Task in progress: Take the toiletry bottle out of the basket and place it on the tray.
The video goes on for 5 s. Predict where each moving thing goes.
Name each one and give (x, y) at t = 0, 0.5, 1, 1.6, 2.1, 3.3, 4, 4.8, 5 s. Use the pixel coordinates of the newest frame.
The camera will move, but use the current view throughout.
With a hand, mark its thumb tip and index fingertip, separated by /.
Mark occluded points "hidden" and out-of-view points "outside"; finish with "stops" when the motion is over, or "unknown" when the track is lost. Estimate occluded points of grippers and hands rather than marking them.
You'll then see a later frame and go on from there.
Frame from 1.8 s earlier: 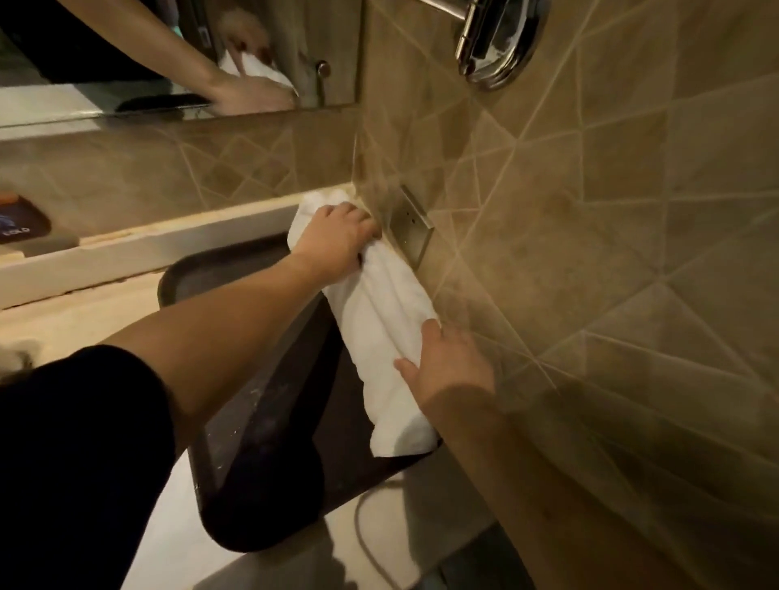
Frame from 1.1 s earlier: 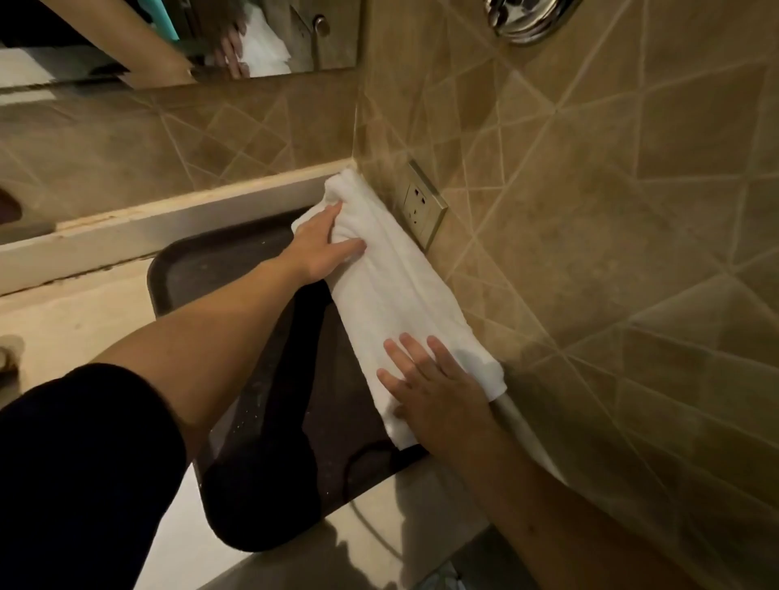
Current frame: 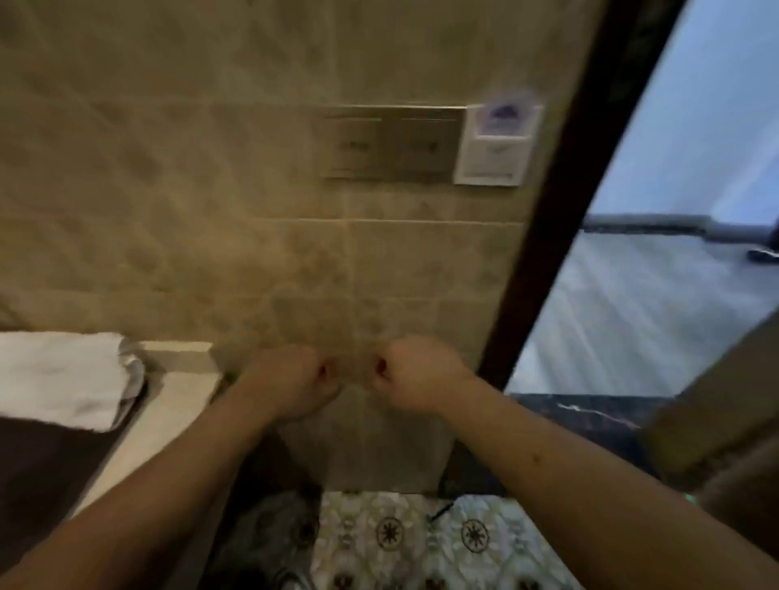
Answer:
left hand: (343, 379)/(331, 380) outside outside outside outside outside outside outside outside
right hand: (371, 374)/(383, 379) outside outside outside outside outside outside outside outside

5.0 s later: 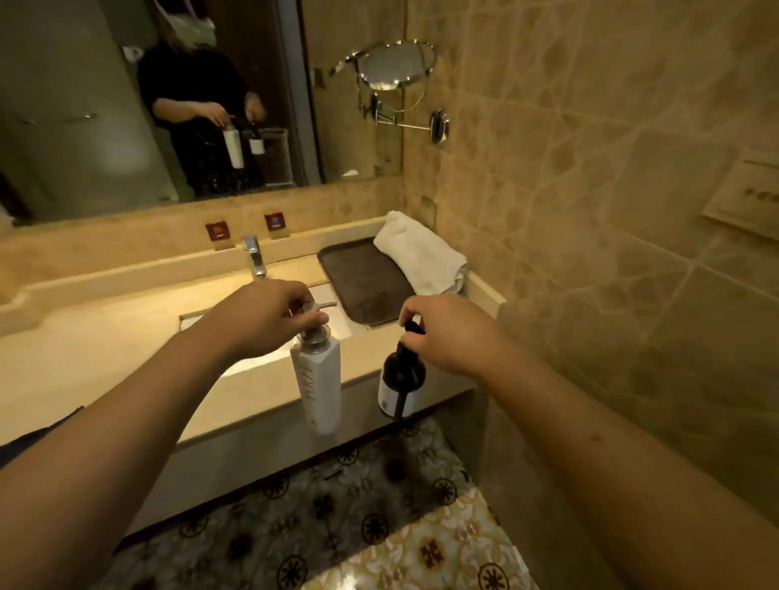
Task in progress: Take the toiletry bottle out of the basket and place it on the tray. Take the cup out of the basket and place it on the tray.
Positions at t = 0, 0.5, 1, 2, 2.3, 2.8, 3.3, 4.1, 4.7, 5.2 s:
white pump bottle: (318, 378) (344, 260) (347, 229) (338, 232) (340, 233) (341, 234) (338, 228) stops
dark pump bottle with white label: (402, 382) (406, 274) (382, 243) (354, 244) stops
left hand: (326, 315)/(309, 318) (345, 211)/(334, 215) (346, 189)/(338, 191) (335, 196)/(329, 199) (340, 196)/(334, 197) (342, 201)/(335, 196) (345, 225)/(340, 225) (606, 375)/(594, 373) unknown
right hand: (401, 333)/(399, 324) (405, 241)/(403, 237) (382, 214)/(380, 212) (352, 218)/(351, 217) (348, 218)/(351, 217) (349, 219)/(351, 211) (362, 222)/(365, 219) (638, 402)/(646, 415) unknown

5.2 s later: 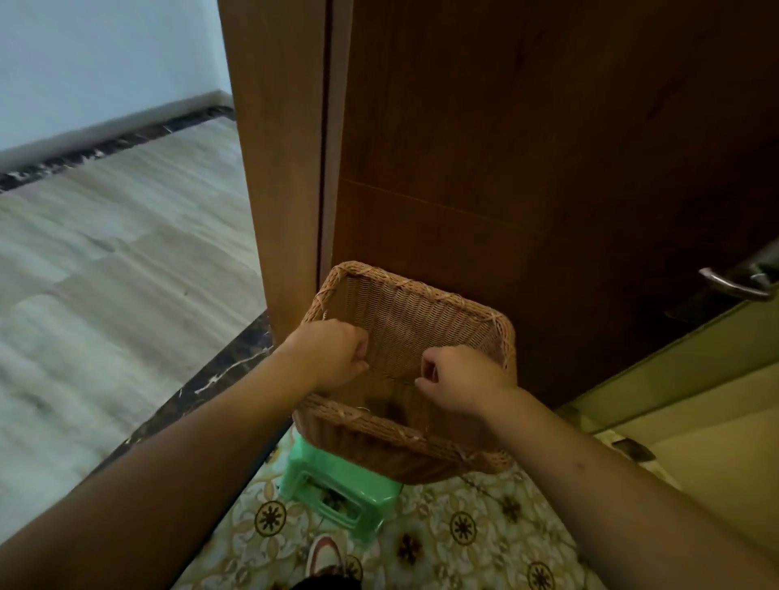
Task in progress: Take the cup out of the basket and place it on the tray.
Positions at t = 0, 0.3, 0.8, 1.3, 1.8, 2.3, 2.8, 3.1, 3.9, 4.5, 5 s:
clear plastic cup with white packet: hidden (331, 405) (331, 405) (333, 418) (341, 401) (367, 348) (299, 376) outside hidden hidden hidden
empty clear plastic cup: hidden (359, 420) (359, 420) (358, 430) (378, 409) (412, 340) (378, 332) (204, 568) hidden hidden hidden
left hand: (365, 361)/(358, 359) (357, 342)/(350, 345) (354, 376)/(349, 379) (348, 378)/(337, 378) (349, 366)/(342, 369) (366, 333)/(357, 327) (286, 347)/(278, 349) outside unknown
right hand: (416, 379)/(424, 378) (401, 367)/(405, 367) (389, 389)/(390, 389) (375, 420)/(376, 418) (391, 395)/(387, 393) (411, 320)/(407, 323) (369, 306)/(385, 315) (173, 536)/(181, 522) unknown

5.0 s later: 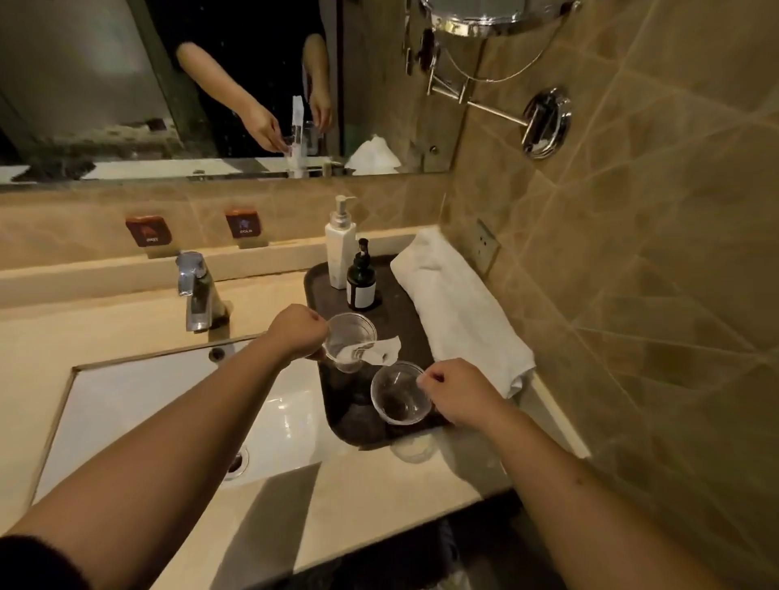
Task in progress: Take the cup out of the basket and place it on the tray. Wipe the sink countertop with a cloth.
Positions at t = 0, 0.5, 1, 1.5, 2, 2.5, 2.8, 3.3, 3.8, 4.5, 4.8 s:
clear plastic cup with white packet: (349, 341) (362, 325) (374, 326) (373, 325) (373, 326) (373, 326) (373, 326) (373, 326) hidden hidden hidden
empty clear plastic cup: (402, 394) (374, 372) (378, 370) (382, 370) (384, 371) (384, 371) (384, 371) (384, 371) hidden hidden hidden
left hand: (322, 331)/(328, 338) (343, 320)/(345, 323) (356, 317)/(358, 325) (357, 315)/(356, 323) (330, 340)/(322, 350) (251, 484)/(238, 487) outside outside outside outside outside
right hand: (421, 375)/(423, 397) (389, 354)/(390, 364) (394, 354)/(396, 366) (396, 351)/(399, 358) (414, 347)/(419, 354) (343, 417)/(352, 410) (193, 571)/(209, 543) outside outside outside outside

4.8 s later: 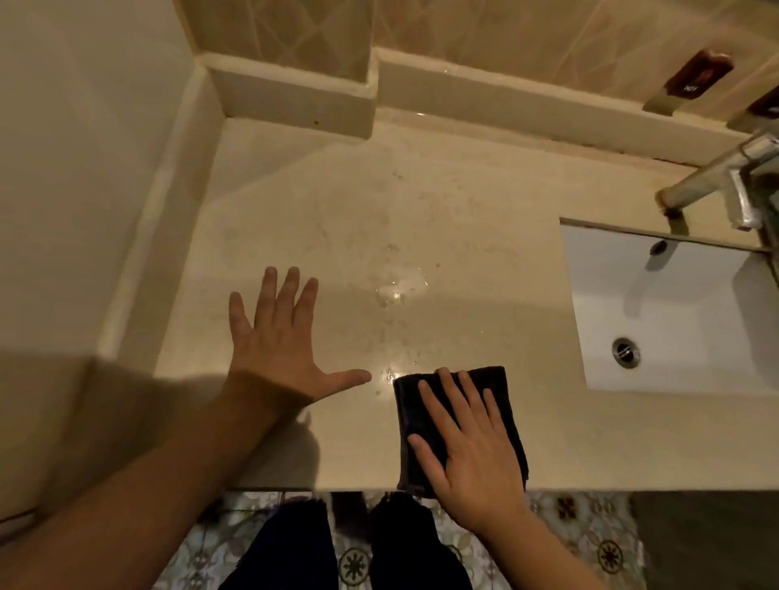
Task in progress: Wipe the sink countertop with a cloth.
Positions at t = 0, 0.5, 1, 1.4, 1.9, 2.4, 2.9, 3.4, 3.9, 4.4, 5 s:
dark folded cloth: (459, 429) (529, 372) (436, 288) (377, 370) (510, 364) (451, 233) (399, 306) (517, 301) (405, 190) (431, 271) (374, 182)
left hand: (367, 366)/(305, 278) (362, 382)/(303, 285) (333, 412)/(301, 269) unknown
right hand: (416, 433)/(426, 380) (495, 361)/(518, 326) (400, 268)/(418, 237) (335, 377)/(332, 329) (477, 358)/(481, 320) (416, 217)/(431, 190) (362, 312)/(359, 272) (485, 286)/(491, 253) (370, 179)/(378, 150) (401, 264)/(397, 236) (374, 190)/(364, 159)

